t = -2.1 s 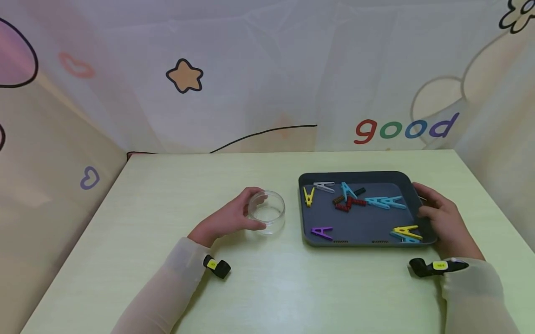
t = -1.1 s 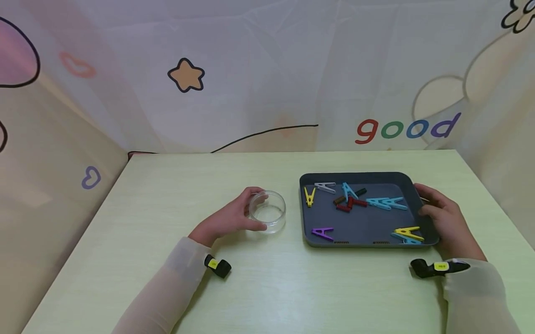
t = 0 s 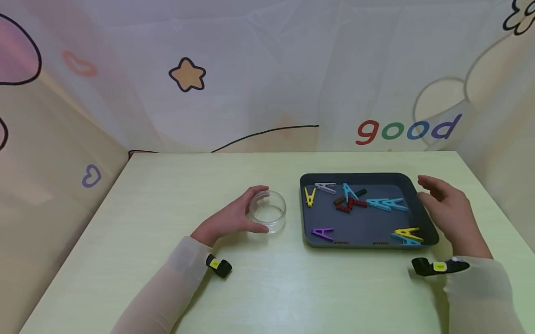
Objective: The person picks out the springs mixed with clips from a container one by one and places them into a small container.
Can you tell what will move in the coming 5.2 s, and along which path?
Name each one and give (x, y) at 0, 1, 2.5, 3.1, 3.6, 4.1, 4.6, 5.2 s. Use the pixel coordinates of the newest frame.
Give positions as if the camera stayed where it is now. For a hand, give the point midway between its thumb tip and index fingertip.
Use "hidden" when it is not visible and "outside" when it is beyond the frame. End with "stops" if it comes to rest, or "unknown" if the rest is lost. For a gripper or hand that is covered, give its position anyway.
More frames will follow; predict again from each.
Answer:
red coil spring: (359, 203) (359, 203) (359, 203) (362, 206) (364, 210) (365, 209) (345, 203) (303, 200)
right hand: (412, 181) (385, 184) (355, 198) (353, 203) (353, 210) (353, 209) (335, 201) (296, 200)

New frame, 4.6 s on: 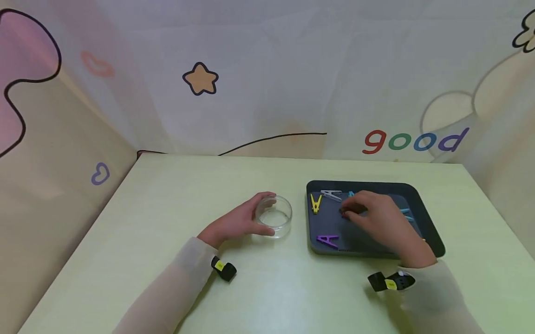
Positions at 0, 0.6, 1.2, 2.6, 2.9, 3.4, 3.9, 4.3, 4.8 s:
red coil spring: (350, 211) (309, 205) (289, 211) (282, 221) (284, 220) stops
right hand: (341, 208) (302, 206) (284, 210) (284, 212) (286, 211) (289, 207) (293, 205) (297, 203) (301, 202)

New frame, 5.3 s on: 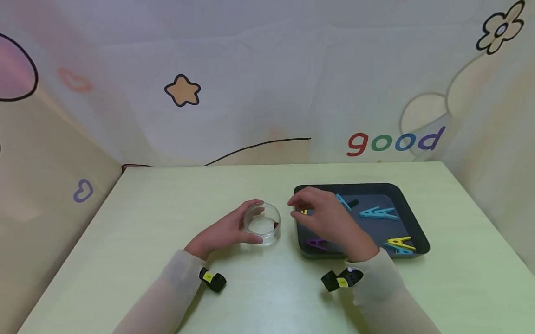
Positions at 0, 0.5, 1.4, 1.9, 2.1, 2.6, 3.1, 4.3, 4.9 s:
right hand: (291, 208) (296, 207) (306, 205) (312, 203) (316, 203) (323, 205) (326, 209) (329, 213) (325, 219)

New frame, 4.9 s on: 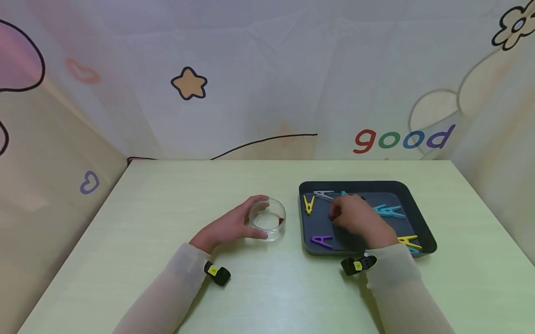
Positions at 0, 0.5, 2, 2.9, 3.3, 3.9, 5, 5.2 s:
red coil spring: (336, 213) (331, 207) (305, 203) (280, 212) (276, 216) (271, 225) (279, 220) (279, 220)
right hand: (331, 216) (323, 209) (296, 203) (276, 211) (274, 214) (274, 218) (278, 213) (279, 213)

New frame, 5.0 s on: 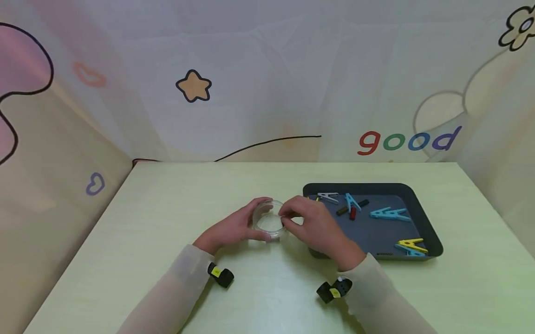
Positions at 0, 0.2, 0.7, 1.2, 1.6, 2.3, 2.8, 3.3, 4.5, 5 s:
right hand: (282, 215) (283, 214) (287, 211) (293, 205) (299, 200) (309, 196) (316, 193) (326, 190) (340, 195) (343, 201)

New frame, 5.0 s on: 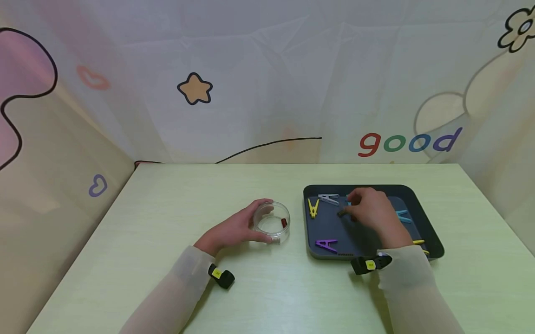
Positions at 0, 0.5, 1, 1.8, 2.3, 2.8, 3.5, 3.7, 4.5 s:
red coil spring: hidden hidden hidden (354, 209) (351, 203) (343, 196) (325, 195) (321, 196) (302, 204)
right hand: (343, 202) (344, 207) (347, 211) (347, 212) (342, 204) (336, 195) (320, 194) (314, 195) (296, 202)

